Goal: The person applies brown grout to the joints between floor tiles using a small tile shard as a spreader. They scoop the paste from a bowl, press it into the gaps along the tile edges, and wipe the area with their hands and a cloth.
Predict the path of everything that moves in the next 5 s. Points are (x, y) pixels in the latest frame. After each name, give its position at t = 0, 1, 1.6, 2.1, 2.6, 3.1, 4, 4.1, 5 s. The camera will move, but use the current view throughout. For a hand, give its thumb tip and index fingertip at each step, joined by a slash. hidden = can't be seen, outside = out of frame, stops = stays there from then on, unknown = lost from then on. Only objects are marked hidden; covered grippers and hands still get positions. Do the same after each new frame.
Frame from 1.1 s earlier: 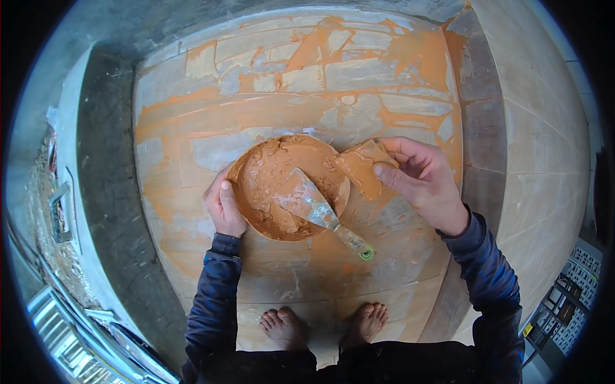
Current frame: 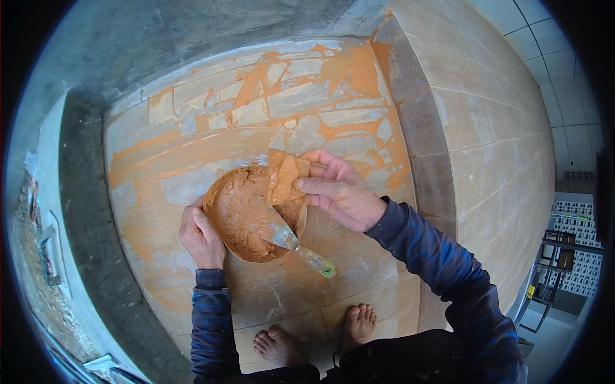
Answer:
round bowl of brown grout: (255, 213) (256, 194) stops
putty knife with green handle: (296, 246) (315, 241) stops
grout-covered tile shard spreader: (286, 178) (355, 46) (373, 51) (366, 97) (363, 40) (377, 53) (380, 116) (377, 123) (390, 100)
left hand: (193, 208)/(202, 199) (356, 53)/(349, 50) (377, 62)/(370, 58) (366, 105)/(361, 99) (363, 46)/(356, 39) (378, 62)/(373, 54) (384, 126)/(384, 123) (382, 131)/(382, 131) (393, 107)/(386, 109)
right hand: (298, 186)/(290, 167) (431, 61)/(435, 47) (437, 59)/(438, 47) (441, 60)/(441, 49) (442, 62)/(441, 52) (437, 61)/(437, 50) (439, 64)/(439, 51) (440, 65)/(439, 53) (438, 67)/(437, 56)

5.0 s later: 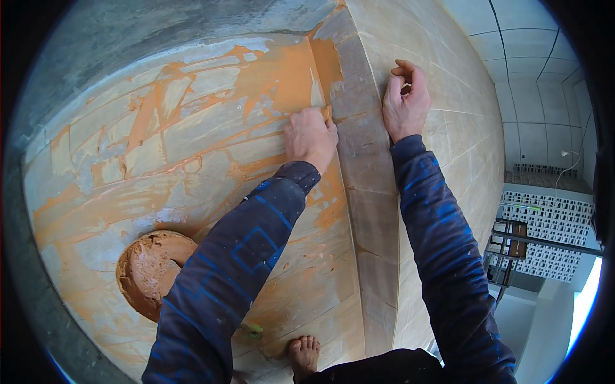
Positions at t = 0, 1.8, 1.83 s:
grout-covered tile shard spreader: (328, 114) (324, 76) (328, 83)
left hand: (330, 124)/(321, 125) (318, 91)/(312, 79) (320, 97)/(313, 85)

